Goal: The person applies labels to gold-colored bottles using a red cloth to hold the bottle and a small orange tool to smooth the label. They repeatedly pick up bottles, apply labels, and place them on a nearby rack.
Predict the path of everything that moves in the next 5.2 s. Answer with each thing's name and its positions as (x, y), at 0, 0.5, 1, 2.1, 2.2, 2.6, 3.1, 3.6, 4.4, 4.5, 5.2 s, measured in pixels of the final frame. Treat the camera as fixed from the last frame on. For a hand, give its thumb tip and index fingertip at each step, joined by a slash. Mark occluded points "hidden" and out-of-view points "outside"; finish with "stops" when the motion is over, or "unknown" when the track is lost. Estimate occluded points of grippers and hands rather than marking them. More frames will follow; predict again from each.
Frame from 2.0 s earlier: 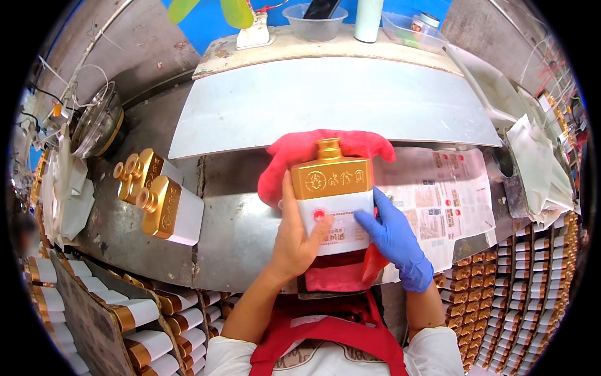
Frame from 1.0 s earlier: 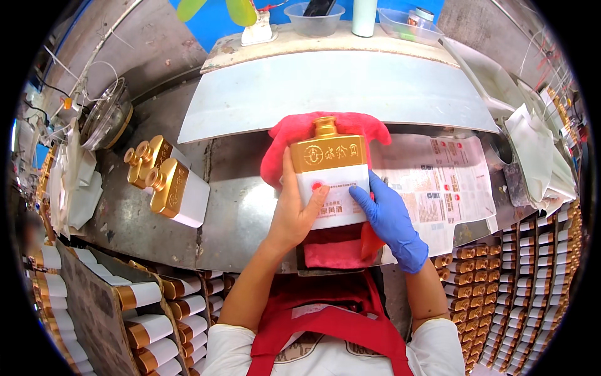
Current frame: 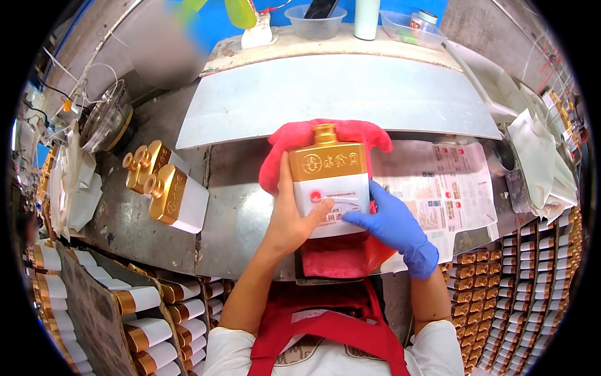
orange plastic squeegee: (377, 252) (372, 239) (383, 234) (378, 243) (379, 242) (379, 240) (379, 240) (401, 206) (352, 208) (352, 208) (391, 231)
left hand: (330, 201)/(287, 155) (329, 187)/(290, 152) (331, 203)/(287, 158) (329, 218)/(290, 163) (325, 215)/(290, 165) (319, 210)/(291, 162) (321, 213)/(292, 161) (317, 229)/(296, 170) (334, 244)/(294, 181) (333, 241)/(292, 180) (331, 219)/(291, 160)
right hand: (347, 210)/(359, 179) (349, 189)/(363, 174) (363, 175)/(363, 177) (349, 218)/(359, 197) (351, 216)/(360, 194) (354, 210)/(361, 190) (354, 211)/(359, 195) (408, 208)/(405, 185) (357, 222)/(362, 192) (357, 222)/(361, 192) (372, 196)/(386, 177)

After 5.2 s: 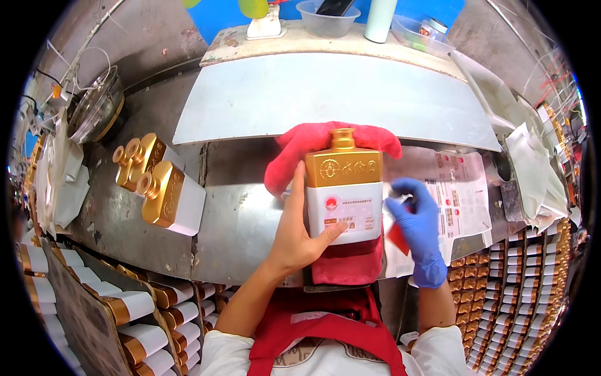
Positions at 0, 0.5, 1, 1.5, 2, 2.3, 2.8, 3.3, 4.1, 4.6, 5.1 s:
orange plastic squeegee: (398, 238) (377, 234) (380, 237) (387, 235) (386, 252) (392, 251) (394, 248) (381, 241) (377, 219) (362, 215) (362, 212)
left hand: (341, 226)/(301, 164) (342, 204)/(300, 152) (334, 203)/(299, 150) (337, 202)/(296, 149) (327, 220)/(298, 162) (326, 223)/(296, 166) (328, 212)/(299, 164) (348, 210)/(301, 148) (337, 256)/(303, 183) (343, 249)/(305, 186) (341, 246)/(304, 185)
right hand: (381, 203)/(394, 184) (354, 204)/(371, 175) (356, 205)/(370, 176) (362, 202)/(366, 180) (364, 223)/(369, 192) (368, 223)/(369, 198) (370, 210)/(367, 188) (367, 202)/(371, 188) (375, 232)/(389, 198) (361, 227)/(373, 198) (363, 223)/(374, 195)

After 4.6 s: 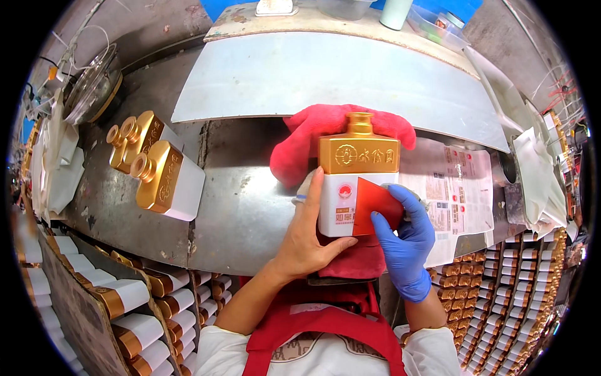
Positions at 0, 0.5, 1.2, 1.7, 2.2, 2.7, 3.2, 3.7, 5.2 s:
orange plastic squeegee: (376, 206) (376, 203) (407, 234) (384, 234) (386, 236) (392, 245) (399, 248) (392, 247) (358, 208)
left hand: (352, 241)/(317, 171) (350, 238)/(316, 170) (360, 211)/(314, 145) (356, 197)/(313, 142) (347, 193)/(314, 138) (346, 209)/(311, 143) (353, 213)/(313, 143) (337, 204)/(307, 151) (333, 211)/(308, 157)
right hand: (374, 218)/(389, 189) (376, 214)/(390, 186) (399, 203)/(403, 195) (367, 197)/(390, 164) (372, 197)/(391, 167) (373, 205)/(385, 172) (377, 211)/(383, 176) (376, 205)/(382, 177) (374, 212)/(388, 186)

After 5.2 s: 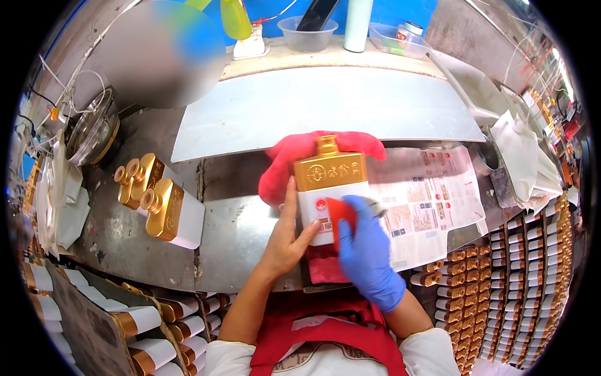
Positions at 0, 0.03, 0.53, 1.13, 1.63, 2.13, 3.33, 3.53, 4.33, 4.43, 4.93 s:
orange plastic squeegee: (340, 218) (352, 214) (316, 217) (362, 252) (366, 178) (431, 246) (482, 246) (481, 245) (478, 238) stops
left hand: (318, 224)/(291, 180) (318, 225)/(291, 180) (295, 215)/(295, 188) (303, 238)/(282, 198) (320, 258)/(282, 195) (275, 244)/(259, 190) (275, 229)/(257, 186) (273, 233)/(259, 189) (273, 240)/(264, 198) stops
right hand: (354, 220)/(364, 194) (360, 217)/(370, 193) (339, 231)/(328, 229) (376, 254)/(374, 252) (358, 193)/(361, 180) (443, 240)/(439, 235) (482, 225)/(482, 227) (478, 223)/(480, 227) (475, 218)/(480, 220) stops

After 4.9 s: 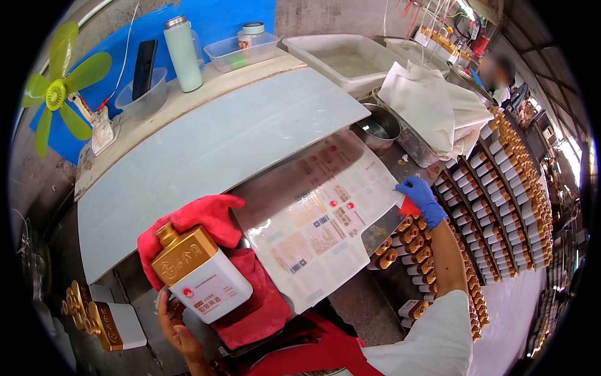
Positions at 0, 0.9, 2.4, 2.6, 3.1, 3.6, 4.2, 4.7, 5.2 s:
orange plastic squeegee: (409, 207) (413, 212) (279, 324) (264, 321) (248, 295) (224, 265) stops
small transparent decal label: (398, 198) (402, 201) (217, 306) (204, 309) (193, 278) (178, 245) stops
left hand: (176, 329)/(163, 292) (179, 328)/(164, 291) (202, 319)/(200, 313) (197, 318)/(193, 313) (182, 287)/(180, 280) (169, 251)/(167, 248) (169, 248)/(168, 247) (165, 250)/(163, 247) (172, 248)/(168, 230)
right hand: (396, 188)/(402, 187) (406, 188)/(405, 187) (235, 301)/(224, 289) (219, 308)/(202, 285) (201, 270)/(201, 266) (188, 235)/(192, 231) stops

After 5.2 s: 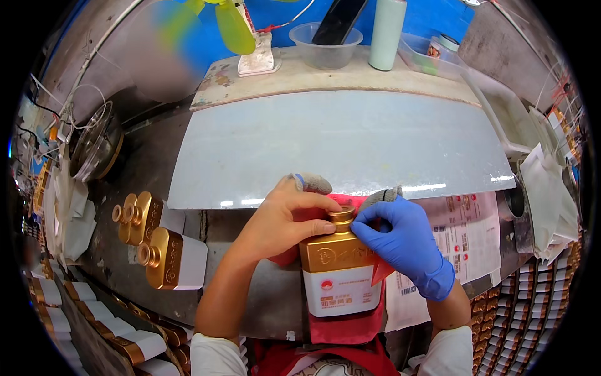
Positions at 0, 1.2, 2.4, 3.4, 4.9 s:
gold and white bottle: (340, 267) (336, 269) (328, 276) (348, 270) (323, 353)
orange plastic squeegee: (381, 270) (363, 306) hidden (395, 234) hidden
left hand: (331, 230)/(336, 210) (335, 231)/(338, 212) (338, 305)/(288, 234) (338, 279)/(314, 230) (259, 361)/(243, 331)
right hand: (360, 226)/(364, 224) (367, 256)/(357, 227) (354, 242)/(321, 212) (344, 214)/(335, 210) (341, 346)/(351, 332)

